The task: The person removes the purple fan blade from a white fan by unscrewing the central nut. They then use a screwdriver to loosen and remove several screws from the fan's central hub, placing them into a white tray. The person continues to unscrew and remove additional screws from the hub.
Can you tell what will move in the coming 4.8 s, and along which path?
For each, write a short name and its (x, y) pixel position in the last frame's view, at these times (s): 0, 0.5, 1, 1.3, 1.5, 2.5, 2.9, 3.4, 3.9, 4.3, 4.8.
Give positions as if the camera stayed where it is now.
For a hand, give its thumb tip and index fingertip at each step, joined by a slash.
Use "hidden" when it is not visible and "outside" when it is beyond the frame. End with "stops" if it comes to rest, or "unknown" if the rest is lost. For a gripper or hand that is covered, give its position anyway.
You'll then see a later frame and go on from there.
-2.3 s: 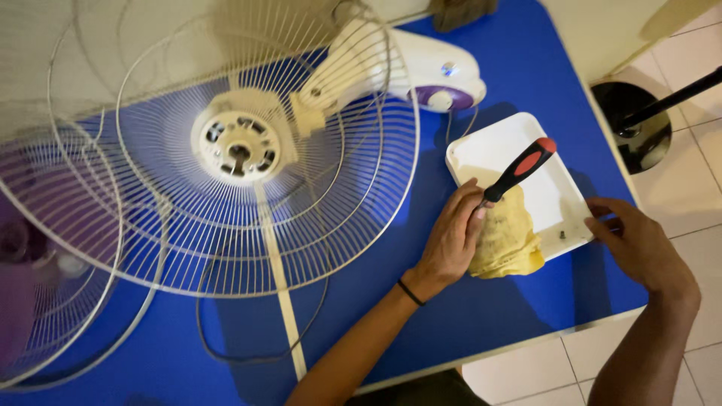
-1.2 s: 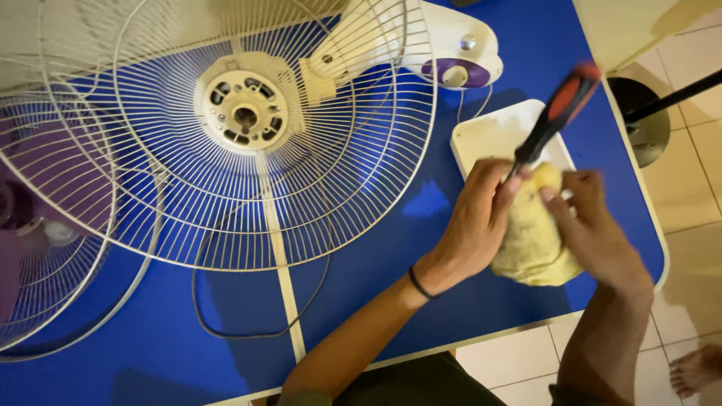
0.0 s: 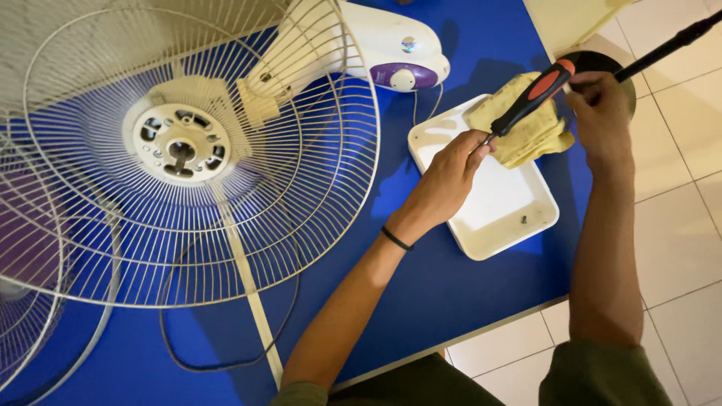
red and black screwdriver: (519, 108) (509, 169) (327, 197) (235, 222) (207, 231) (188, 255) (186, 255) (157, 282) (178, 272) (164, 289) (133, 312)
small metal screw: hidden hidden hidden hidden (190, 181) (190, 181) (186, 175) (180, 184) (186, 181) (182, 182) (169, 191)
left hand: (484, 147)/(488, 142) (453, 218)/(468, 203) (285, 246)/(298, 223) (161, 243)/(140, 213) (114, 224)/(101, 197) (184, 208)/(160, 187) (185, 194)/(118, 162) (201, 200)/(121, 152) stops
right hand: (566, 91)/(572, 78) (513, 166)/(505, 144) (354, 216)/(343, 173) (240, 235)/(235, 199) (223, 243)/(210, 218) (206, 268)/(191, 249) (197, 270)/(203, 255) (170, 308)/(166, 281) (186, 289)/(201, 272) (174, 318)/(176, 292) (193, 358)/(145, 351)

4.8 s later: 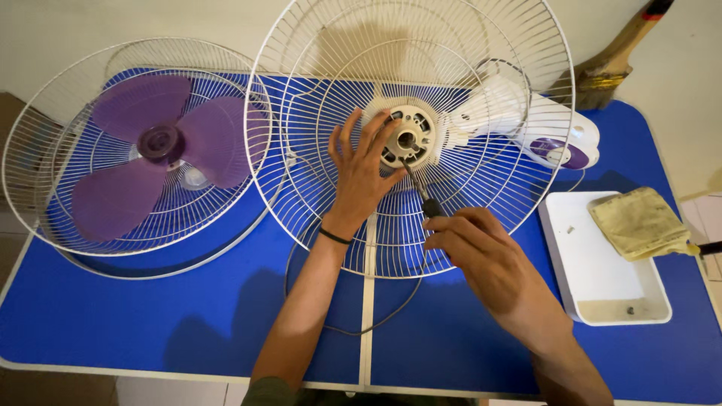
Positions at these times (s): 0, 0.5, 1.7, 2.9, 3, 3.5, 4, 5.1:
red and black screwdriver: (432, 209) (444, 207) (441, 196) stops
left hand: (411, 177)/(398, 122) (417, 179)/(397, 124) (413, 175)/(396, 123) (402, 173)/(392, 116) (393, 171)/(407, 130) (429, 197)/(438, 178) (430, 210)/(443, 183) (437, 204)/(436, 173)
right hand: (450, 258)/(432, 237) (434, 229)/(477, 195) (445, 232)/(454, 192) (440, 230)/(438, 202) (440, 232)/(440, 204) (435, 230)/(451, 184) (441, 235)/(455, 199) (443, 225)/(457, 187)

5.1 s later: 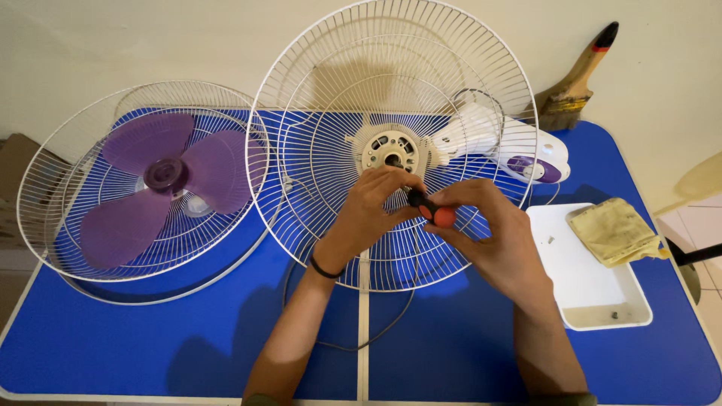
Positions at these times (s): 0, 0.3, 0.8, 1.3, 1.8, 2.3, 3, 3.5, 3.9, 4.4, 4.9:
red and black screwdriver: (422, 203) (422, 196) (427, 199) (430, 198) (432, 197) (429, 193) (435, 191) (434, 194) (432, 198) (425, 204) (427, 205)
left hand: (424, 213)/(422, 186) (418, 208)/(424, 183) (421, 210)/(431, 183) (424, 213)/(436, 184) (430, 210)/(432, 180) (411, 193)/(415, 181) (392, 182)/(385, 171) (416, 199)/(402, 185) (433, 206)/(431, 183) (423, 221)/(442, 190) (432, 214)/(424, 188)
right hand: (428, 231)/(438, 196) (439, 229)/(430, 198) (451, 231)/(440, 200) (451, 229)/(445, 211) (444, 228)/(444, 204) (446, 234)/(441, 215) (461, 220)/(459, 206) (459, 230)/(453, 218) (455, 231)/(454, 207) (442, 242)/(441, 230) (433, 234)/(437, 204)

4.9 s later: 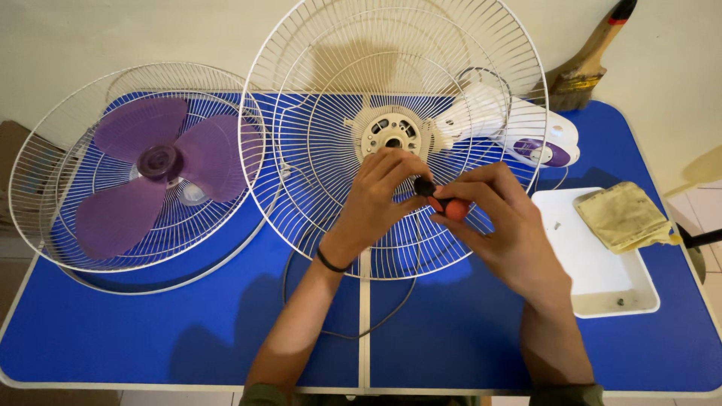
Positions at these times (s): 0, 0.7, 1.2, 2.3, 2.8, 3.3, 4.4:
red and black screwdriver: (430, 193) (437, 196) (447, 185) (451, 175) (451, 174) (451, 174) (465, 176)
left hand: (435, 202)/(426, 175) (420, 187)/(420, 178) (410, 180)/(409, 161) (385, 171)/(381, 161) (387, 171)/(382, 161) (387, 169)/(382, 161) (395, 170)/(385, 157)
right hand: (436, 223)/(440, 192) (452, 235)/(447, 205) (451, 208)/(459, 185) (458, 194)/(469, 173) (459, 193)/(471, 169) (460, 192)/(470, 169) (476, 196)/(496, 174)

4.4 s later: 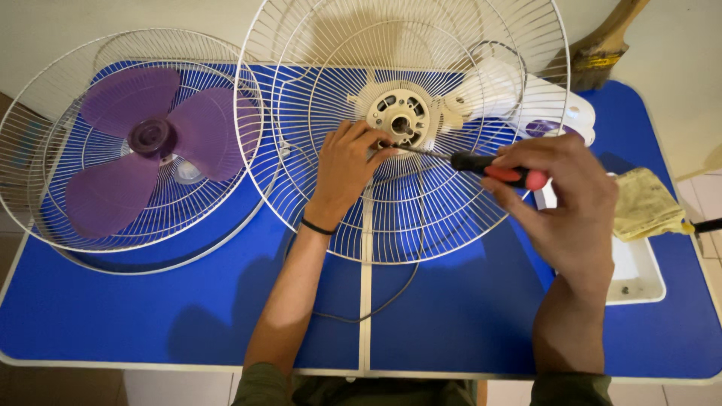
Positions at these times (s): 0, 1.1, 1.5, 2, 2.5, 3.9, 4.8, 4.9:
red and black screwdriver: (474, 164) (650, 234) (657, 241) (653, 218) (551, 152) (437, 149) stops
small metal screw: (391, 144) (607, 220) (623, 231) hidden hidden (573, 231) stops
left hand: (398, 156)/(388, 142) (610, 228)/(608, 210) (601, 228)/(624, 221) (585, 217)/(599, 213) (522, 185)/(529, 174) (370, 143)/(367, 118) stops
right hand: (485, 185)/(507, 161) (613, 227)/(624, 222) (627, 234)/(637, 233) (612, 197)/(624, 193) (568, 108)/(571, 113) (442, 166)/(459, 137) (435, 171)/(455, 142) (435, 169)/(455, 141)

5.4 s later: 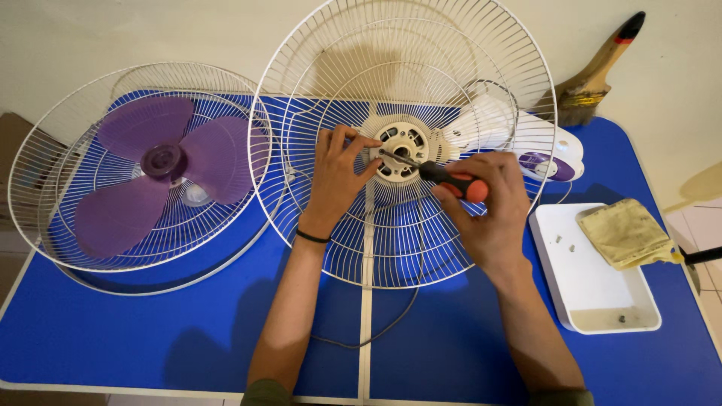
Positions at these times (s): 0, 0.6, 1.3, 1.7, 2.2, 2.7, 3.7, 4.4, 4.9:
red and black screwdriver: (437, 174) (412, 186) (419, 185) (418, 179) (421, 184) (428, 187) (437, 189) (430, 187) (428, 183)
left hand: (380, 163)/(378, 143) (379, 163)/(376, 143) (404, 178)/(405, 168) (397, 180)/(405, 163) (403, 175)/(402, 161) (430, 201)/(436, 174) (432, 192)/(467, 186) (416, 188)/(441, 165) (408, 185)/(425, 167)
right hand: (436, 190)/(456, 166) (417, 215)/(424, 197) (426, 222)/(431, 187) (440, 210)/(442, 194) (436, 220)/(452, 198) (448, 224)/(463, 192) (464, 238)/(483, 203) (452, 231)/(469, 192) (448, 228)/(469, 206)

